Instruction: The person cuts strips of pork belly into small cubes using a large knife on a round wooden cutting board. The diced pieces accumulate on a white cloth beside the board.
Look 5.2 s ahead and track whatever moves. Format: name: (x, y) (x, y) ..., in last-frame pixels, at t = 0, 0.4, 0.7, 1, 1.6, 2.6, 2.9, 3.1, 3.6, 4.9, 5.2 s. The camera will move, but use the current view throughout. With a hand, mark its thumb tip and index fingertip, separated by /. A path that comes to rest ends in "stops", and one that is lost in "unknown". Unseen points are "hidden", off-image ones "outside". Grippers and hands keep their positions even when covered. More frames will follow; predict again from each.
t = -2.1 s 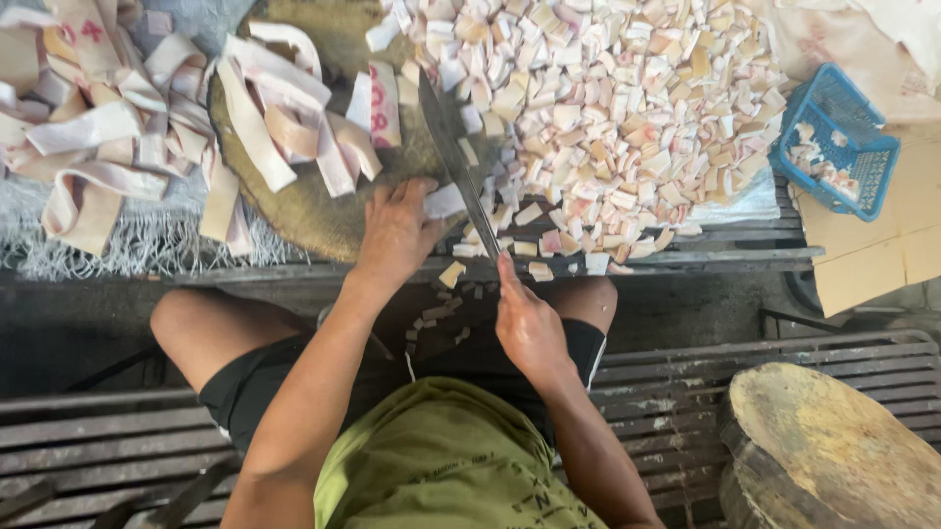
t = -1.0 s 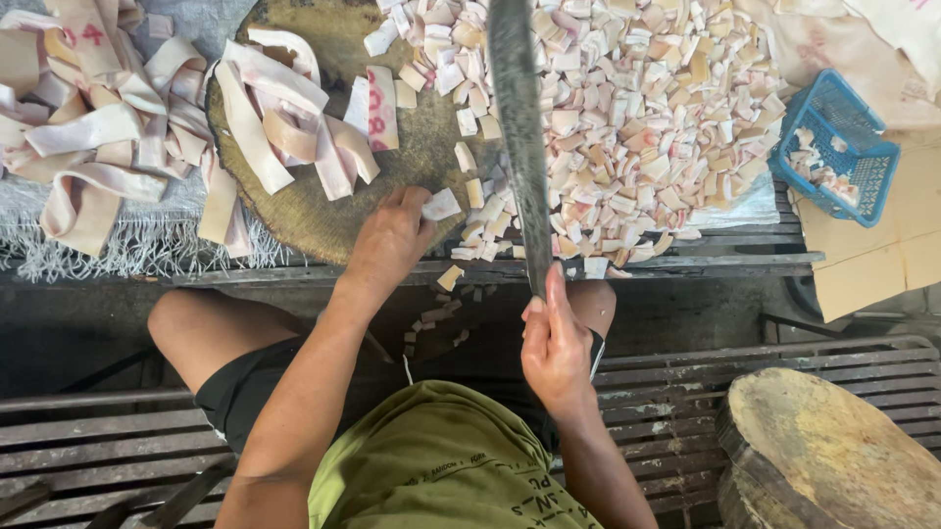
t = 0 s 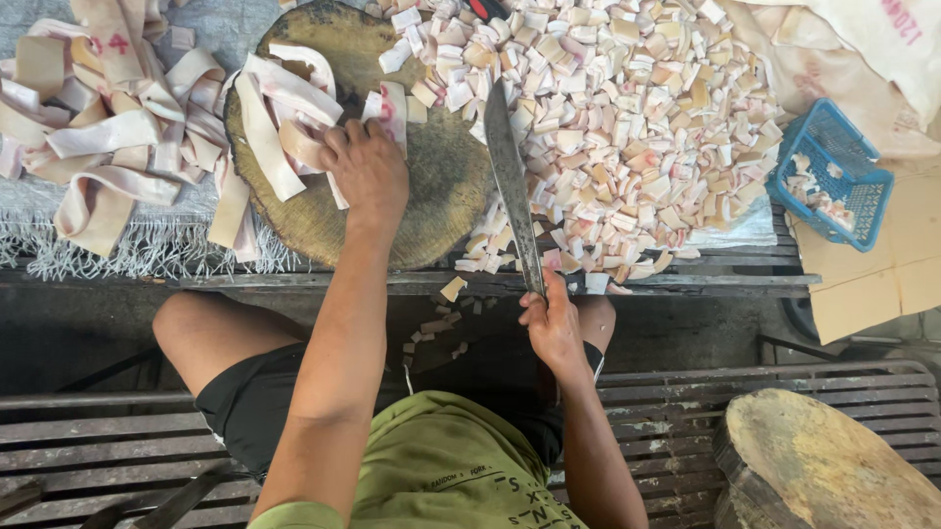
large knife: (512, 191) (534, 192) (529, 183) (606, 149) (467, 192) (455, 217) (447, 228) (482, 208) (510, 194) (489, 182) (472, 193)
short pork strip with red stamp: (393, 115) (385, 114) (454, 191) (447, 211) (446, 212) (435, 218) hidden hidden hidden hidden hidden
pale pork strip: (364, 159) (364, 159) (364, 159) (364, 159) (364, 159) (364, 159) (361, 153) (359, 152) (348, 118) (433, 223) (422, 227)
left hand: (394, 134)/(373, 124) (405, 146)/(401, 140) (422, 215)/(436, 199) (397, 243)/(423, 219) (400, 242)/(419, 223) (401, 199)/(354, 165) (378, 176)/(353, 154) (393, 167)/(353, 147) (355, 126)/(327, 85) (395, 258)/(406, 226) (375, 265)/(376, 232)
right hand: (537, 297)/(541, 267) (539, 293)/(548, 265) (529, 303)/(552, 255) (563, 301)/(595, 267) (512, 302)/(518, 261) (498, 328)/(505, 277) (508, 346)/(514, 295) (518, 321)/(526, 275) (536, 300)/(548, 261) (526, 307)/(534, 260) (517, 311)/(524, 265)

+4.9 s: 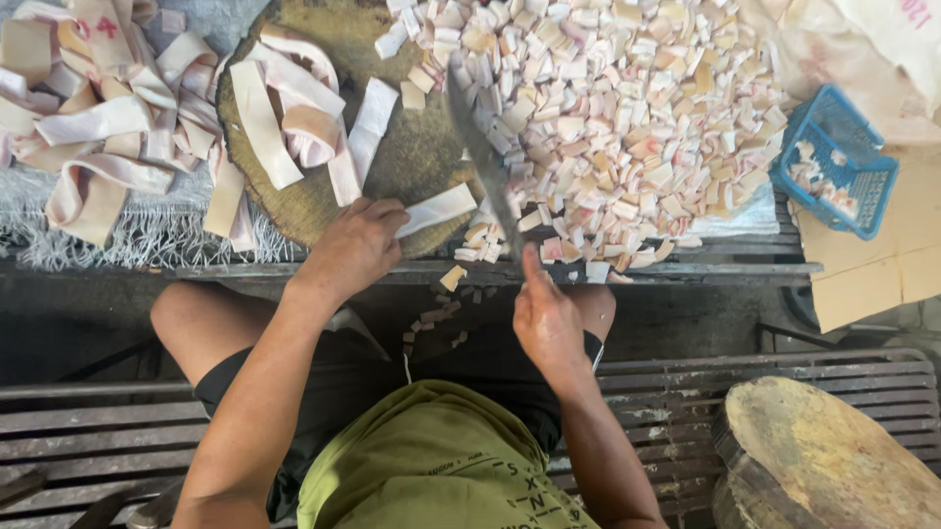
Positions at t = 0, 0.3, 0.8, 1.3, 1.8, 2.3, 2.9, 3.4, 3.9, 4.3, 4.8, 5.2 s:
large knife: (488, 169) (471, 180) (458, 184) (469, 170) (501, 145) (504, 142) (440, 218) (500, 171) (503, 176) (597, 122) (535, 126) (532, 134)
pinkish pork strip: (343, 173) (343, 173) (343, 173) (343, 173) (343, 173) (343, 173) (328, 163) (273, 110) (427, 195) (422, 215) (412, 218) (422, 216)
left hand: (393, 247)/(404, 215) (373, 254)/(374, 221) (388, 252)/(385, 221) (402, 243)/(397, 217) (415, 237)/(407, 211) (432, 234)/(420, 204) (336, 179)/(323, 160) (268, 114)/(272, 94) (391, 249)/(397, 233) (372, 255)/(385, 238) (345, 245)/(369, 229) (363, 239)/(384, 227)
right hand: (525, 296)/(534, 249) (516, 301)/(524, 254) (506, 302)/(508, 253) (517, 300)/(523, 255) (526, 303)/(540, 257) (520, 309)/(539, 269) (504, 330)/(504, 281) (533, 283)/(540, 241) (530, 287)/(541, 246) (567, 292)/(596, 255) (545, 297)/(561, 264) (541, 296)/(561, 254)

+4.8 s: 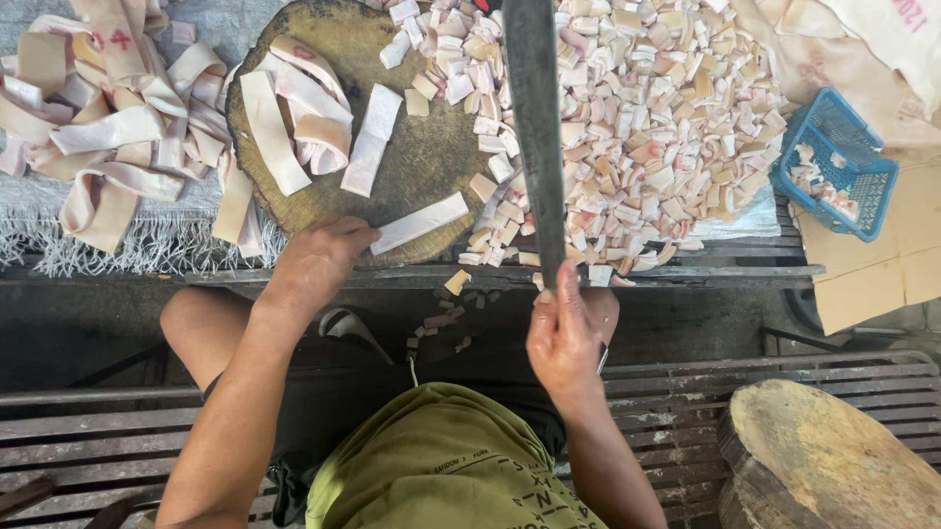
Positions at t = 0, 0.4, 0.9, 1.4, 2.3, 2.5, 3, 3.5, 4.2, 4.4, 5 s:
large knife: (538, 132) (534, 140) (538, 132) (524, 134) (470, 205) (448, 243) (513, 186) (495, 156) (566, 134) (594, 156) (577, 155)
pinkish pork strip: (418, 223) (427, 221) (437, 217) (437, 219) (429, 222) hidden hidden hidden hidden hidden hidden
flat white pork strip: (370, 140) (370, 140) (370, 140) (370, 140) (376, 130) (374, 132) (425, 175) (425, 217) (524, 183) (551, 164) (480, 124)
left hand: (351, 250)/(374, 234) (368, 245)/(389, 232) (384, 241)/(407, 227) (393, 237)/(414, 222) (383, 189)/(360, 147) (363, 186)/(347, 145) (392, 221)/(401, 183) (382, 253)/(385, 214) (510, 210)/(497, 147) (531, 196)/(526, 156) (477, 173)/(471, 145)
right hand: (549, 300)/(564, 267) (545, 300)/(564, 258) (541, 300)/(562, 260) (532, 306)/(550, 268) (520, 338)/(527, 290) (510, 354)/(509, 306) (541, 293)/(550, 254) (524, 299)/(540, 258) (568, 271)/(585, 228) (583, 281)/(604, 241) (566, 283)/(585, 241)

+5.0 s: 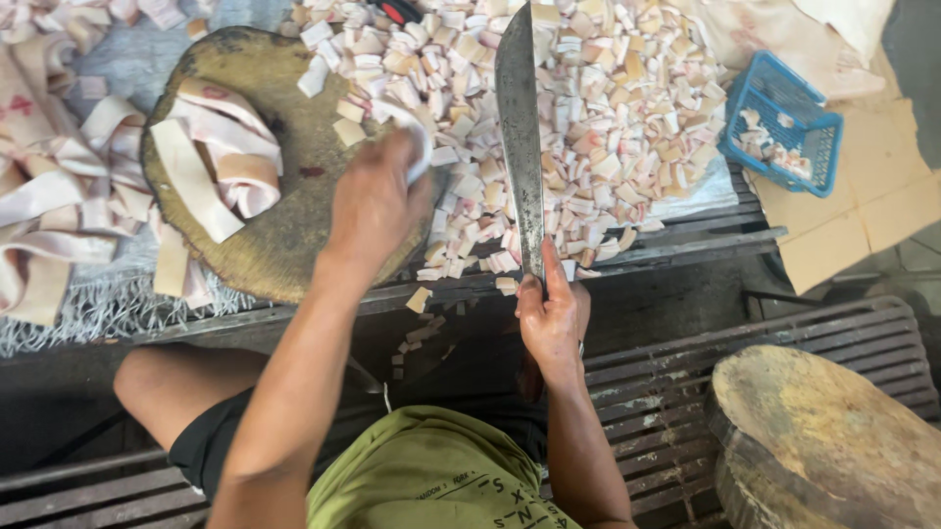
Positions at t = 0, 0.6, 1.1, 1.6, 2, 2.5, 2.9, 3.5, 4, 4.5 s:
large knife: (522, 154) (424, 176) (408, 207) (398, 217) (452, 154) (470, 157) (439, 169) (390, 248) (453, 183) (471, 179)
flat white pork strip: (412, 140) (394, 240) (391, 238) (377, 249) (387, 239) (381, 246) (372, 251) (366, 256) hidden hidden
cream-colored pork strip: (191, 181) (191, 181) (191, 181) (191, 181) (191, 181) (191, 181) (191, 181) (188, 171) (202, 167) (352, 193)
left hand: (422, 187)/(411, 161) (381, 274)/(376, 249) (380, 275)/(363, 232) (364, 277)/(356, 253) (377, 265)/(366, 245) (379, 269)/(362, 247) (380, 274)/(355, 243) (275, 224)/(244, 196) (249, 189)/(200, 174) (356, 253)/(364, 225)
right hand: (531, 284)/(543, 239) (485, 309)/(490, 266) (478, 310)/(476, 265) (470, 322)/(463, 274) (489, 311)/(497, 273) (497, 323)/(506, 285) (497, 326)/(506, 284) (478, 352)/(470, 306) (503, 291)/(507, 248) (509, 297)/(517, 253)

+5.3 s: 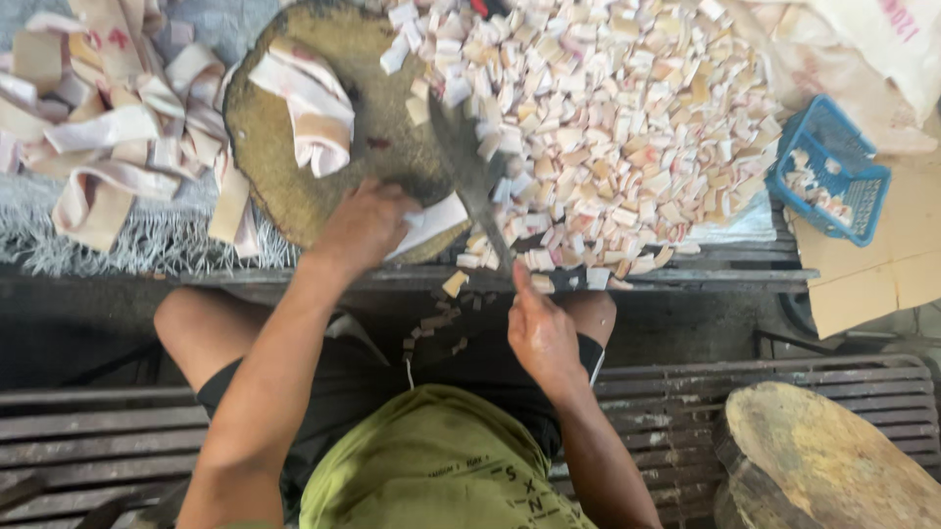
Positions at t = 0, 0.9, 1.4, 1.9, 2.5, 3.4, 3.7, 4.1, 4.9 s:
large knife: (470, 184) (444, 200) (448, 201) (445, 206) (498, 183) (538, 173) (509, 183) (454, 199) (422, 230)
twisted pink pork strip: (318, 119) (318, 119) (318, 119) (318, 119) (318, 119) (449, 93) (419, 214) (406, 220) (393, 253)
long pork strip with red stamp: (316, 76) (316, 76) (316, 76) (316, 76) (316, 76) (340, 79) (361, 100) stops
left hand: (405, 229)/(417, 211) (372, 245)/(393, 229) (384, 242)/(407, 226) (364, 220)/(372, 211) (330, 167)/(342, 127) (427, 104)/(429, 80) (382, 224)/(381, 213) (381, 251)/(369, 232) (376, 271)/(376, 253)
right hand: (517, 308)/(521, 260) (498, 320)/(501, 271) (503, 316)/(508, 271) (499, 334)/(504, 286) (525, 304)/(535, 259) (542, 302)/(558, 257) (523, 306)/(539, 263) (499, 325)/(507, 281) (494, 348)/(488, 305)

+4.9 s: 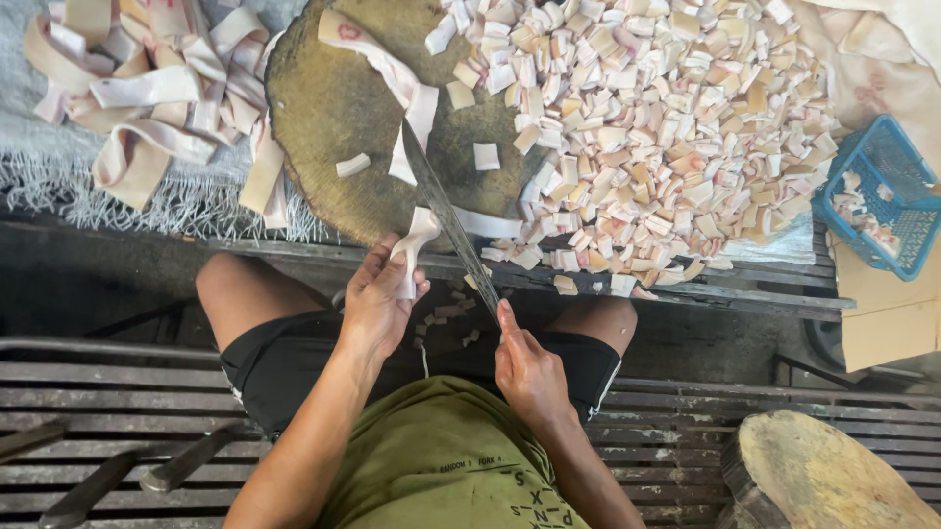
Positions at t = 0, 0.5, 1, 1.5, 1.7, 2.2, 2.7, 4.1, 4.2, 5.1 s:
large knife: (448, 217) (424, 184) (486, 136) (493, 132) (534, 126) (510, 155) (483, 181) (471, 207) (496, 193) (548, 189)
twisted pink pork strip: (418, 238) (393, 234) (373, 147) (373, 147) (373, 147) (373, 147) (373, 147) (375, 142) (376, 139) (458, 151)
short white pork strip: (488, 225) (488, 225) (481, 269) (495, 258) (509, 237) (466, 188) (457, 220) (458, 214) (458, 214) hidden
left hand: (398, 255)/(400, 237) (386, 240)/(382, 209) (478, 254)/(479, 233) (484, 267)/(483, 248) (497, 249)/(494, 230) (443, 220)/(445, 184) (437, 237)/(439, 197) (427, 225)/(419, 189) (406, 207)/(386, 166) (430, 206)/(448, 174)
right hand: (508, 344)/(508, 300) (481, 306)/(482, 261) (495, 253)/(509, 211) (507, 244)/(519, 201) (531, 253)/(550, 207) (536, 276)/(549, 235) (524, 302)/(532, 258) (517, 321)/(527, 275) (528, 321)/(543, 276) (555, 301)/(575, 260)

